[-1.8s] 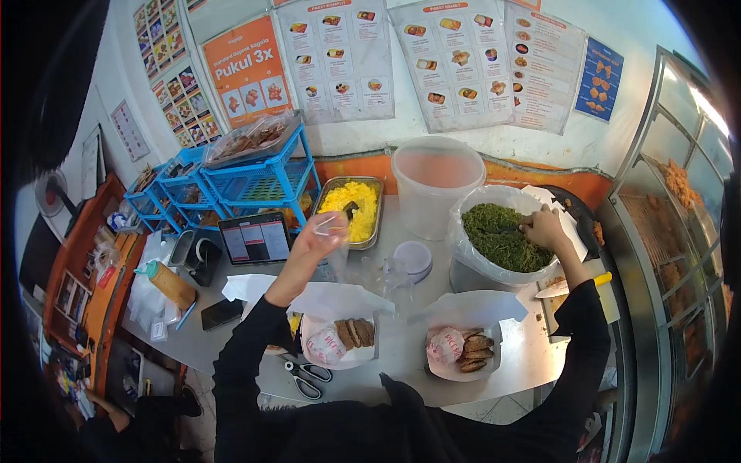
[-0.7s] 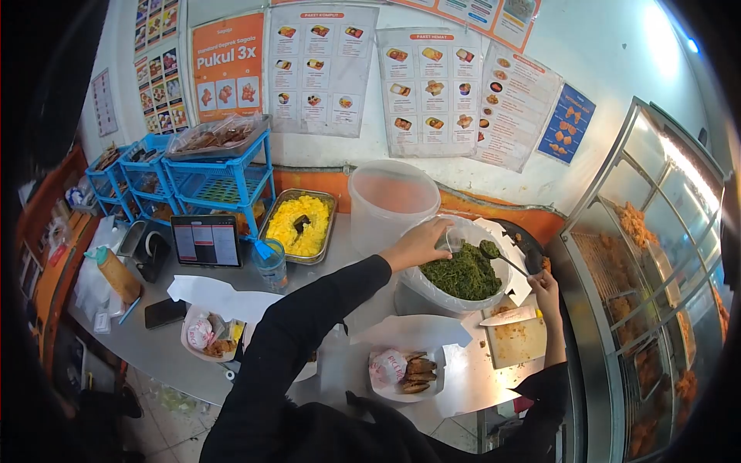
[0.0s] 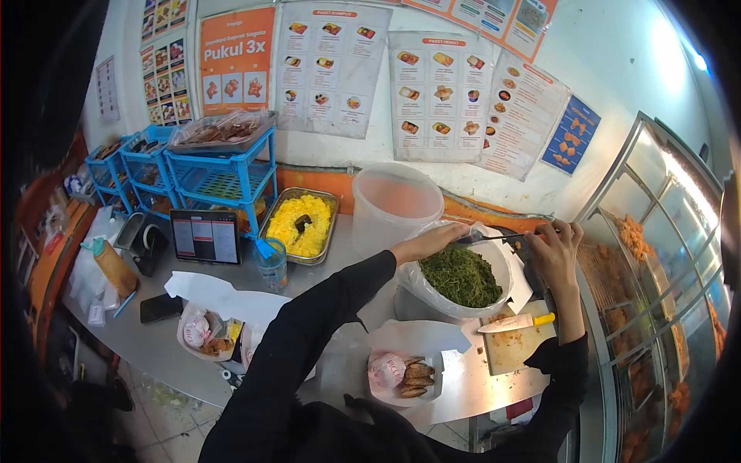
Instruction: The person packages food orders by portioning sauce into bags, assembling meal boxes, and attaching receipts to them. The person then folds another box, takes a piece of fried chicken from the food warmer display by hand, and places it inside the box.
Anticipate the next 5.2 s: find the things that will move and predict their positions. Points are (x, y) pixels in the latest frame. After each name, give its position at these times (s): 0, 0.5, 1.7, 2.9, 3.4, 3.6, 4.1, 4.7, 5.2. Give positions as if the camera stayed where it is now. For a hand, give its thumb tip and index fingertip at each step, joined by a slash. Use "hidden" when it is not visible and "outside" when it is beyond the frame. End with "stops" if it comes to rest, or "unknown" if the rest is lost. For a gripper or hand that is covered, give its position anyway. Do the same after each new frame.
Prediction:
small clear zip bag: (465, 236) (438, 245) (297, 325) (241, 358) hidden hidden hidden hidden hidden
pack of zip bags: (96, 315) (96, 315) (96, 315) (96, 315) (96, 315) (94, 314) (95, 318) (106, 301) (109, 302)
left hand: (467, 229)/(470, 229) (439, 254)/(443, 239) (269, 341)/(263, 302) (146, 358)/(146, 354) (104, 312)/(98, 308) (103, 315)/(99, 309) (101, 321)/(99, 318) (110, 304)/(108, 303) (97, 290)/(99, 291)
right hand: (533, 239)/(531, 236) (533, 248)/(537, 239) (311, 337)/(319, 282) (238, 354)/(227, 332) (162, 385)/(156, 375) (164, 380)/(158, 371) (157, 375)/(155, 370) (140, 327)/(139, 318) (170, 263)/(187, 242)

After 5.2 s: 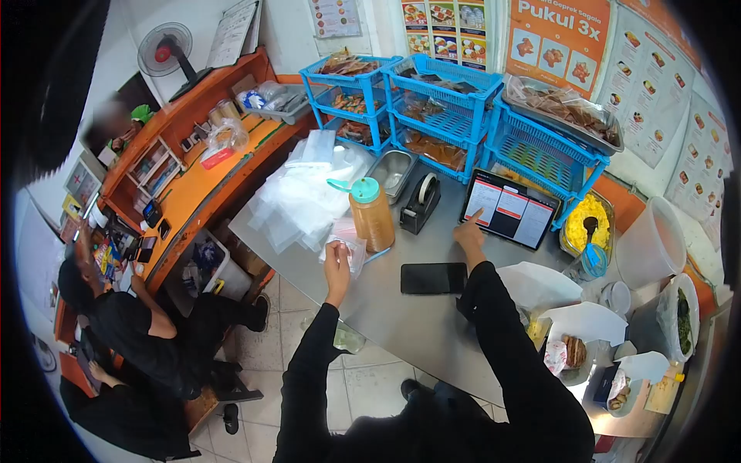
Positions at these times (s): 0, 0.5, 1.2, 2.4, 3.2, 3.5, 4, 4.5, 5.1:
small clear zip bag: (340, 249) (398, 272) (422, 316) (432, 365) (584, 404) (623, 385) (616, 381) (625, 386) (702, 327)
long black spoon: hidden hidden hidden hidden (701, 338) (704, 329) (696, 315) (691, 315) (692, 340)
left hand: (342, 246)/(343, 246) (394, 274)/(395, 261) (423, 330)/(421, 324) (430, 369)/(431, 363) (584, 418)/(596, 390) (627, 393)/(623, 376) (623, 388)/(621, 372) (631, 395)/(631, 375) (699, 344)/(706, 314)
right hand: (457, 228)/(485, 210) (396, 283)/(395, 256) (423, 334)/(428, 323) (439, 367)/(444, 365) (576, 431)/(574, 409) (697, 345)/(700, 338) (706, 325)/(704, 318) (698, 326)/(698, 323) (694, 353)/(693, 353)

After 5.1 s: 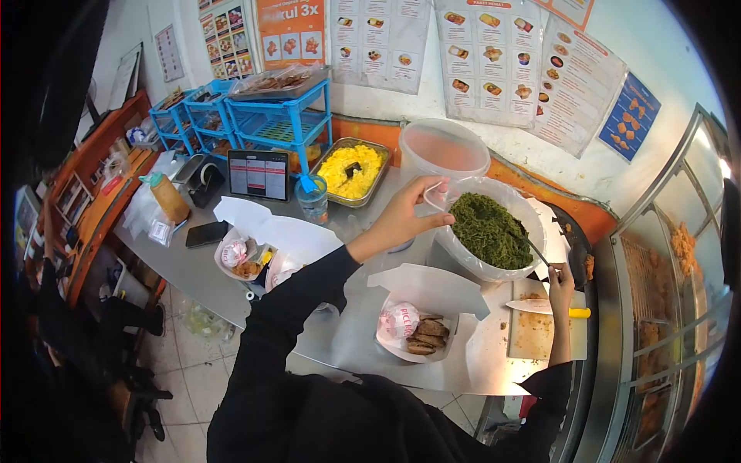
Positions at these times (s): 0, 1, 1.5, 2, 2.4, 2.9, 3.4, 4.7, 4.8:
small clear zip bag: (438, 197) (487, 195) (447, 202) (436, 262) (436, 287) (420, 316) (412, 327) (382, 334) (380, 335)
long black spoon: (537, 252) (516, 198) (546, 174) (500, 227) stops
left hand: (449, 223)/(445, 179) (475, 169)/(492, 195) (456, 219)/(457, 205) (440, 255)/(437, 246) (424, 288)/(420, 283) (418, 322)/(410, 318) (393, 328)/(396, 324) (362, 333)/(362, 328) (361, 335)/(361, 330)
right hand: (551, 268)/(550, 268) (569, 201)/(565, 191) (593, 196)/(592, 186) (467, 257)/(467, 223) (454, 289)/(467, 246) (426, 319)/(444, 275) (417, 335)/(430, 299) (397, 336)/(432, 295) (396, 338)/(429, 295)

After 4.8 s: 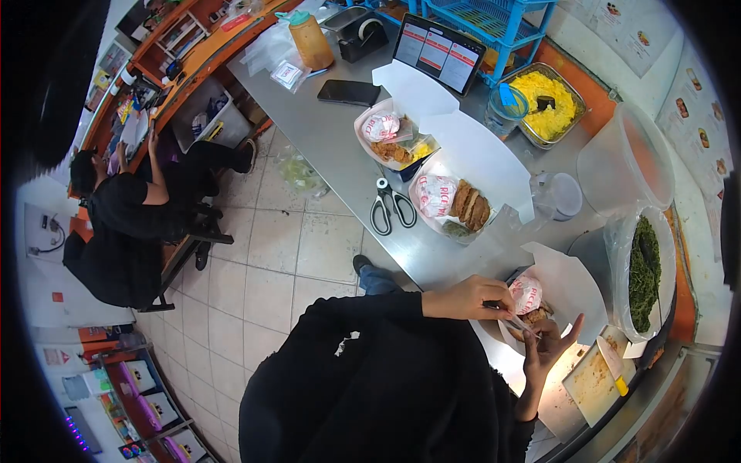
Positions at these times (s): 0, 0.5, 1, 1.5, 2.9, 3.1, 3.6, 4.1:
meal box with rice, chicken and egg: (395, 137) (395, 137) (395, 137) (395, 137) (395, 137) (395, 137) (395, 137) (368, 140)
brown sauce packet: hidden hidden hidden hidden (641, 31) (597, 324) (477, 208) (477, 208)
left hand: (505, 318)/(508, 313) (501, 323)/(505, 317) (514, 327)/(524, 319) (330, 123)/(324, 111) (318, 128)/(320, 126) (319, 129)/(322, 125) (351, 122)/(353, 114) (326, 132)/(328, 126)
right hand: (527, 333)/(581, 313) (514, 329)/(569, 305) (534, 342)/(563, 320) (532, 2)/outside outside (616, 297)/(618, 292) (389, 177)/(402, 165) (383, 184)/(401, 170)

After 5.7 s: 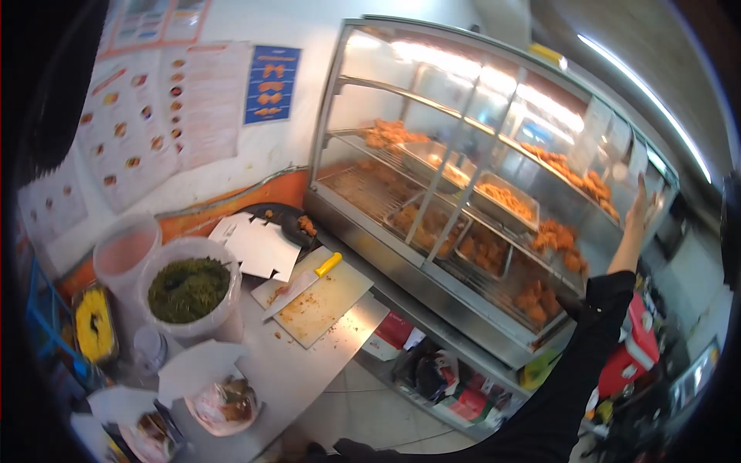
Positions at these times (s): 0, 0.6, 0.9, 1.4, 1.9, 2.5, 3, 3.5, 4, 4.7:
paper receipt: (637, 168) (178, 444) hidden hidden hidden hidden hidden hidden hidden hidden
right hand: (635, 173)/(637, 175) (195, 455)/(171, 446) unknown

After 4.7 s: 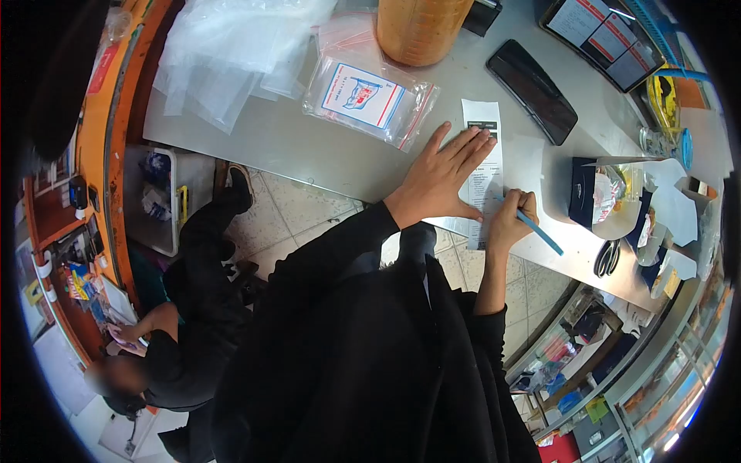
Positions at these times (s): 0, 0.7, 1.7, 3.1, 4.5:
meal box with rice, chicken and egg: (609, 194) (609, 194) (579, 202) (540, 197) (546, 199)
paper receipt: (483, 174) (483, 174) (507, 184) hidden (507, 114)
light blue pen: (535, 229) (529, 233) (495, 176) stops
left hand: (477, 216)/(489, 140) (478, 219)/(489, 147) (524, 184)/(517, 103) (561, 146)/(590, 113) (506, 235)/(537, 219)
right hand: (515, 187)/(511, 210) (509, 202)/(509, 221) (553, 233)/(560, 231) (618, 188)/(622, 167) (561, 135)/(555, 129)

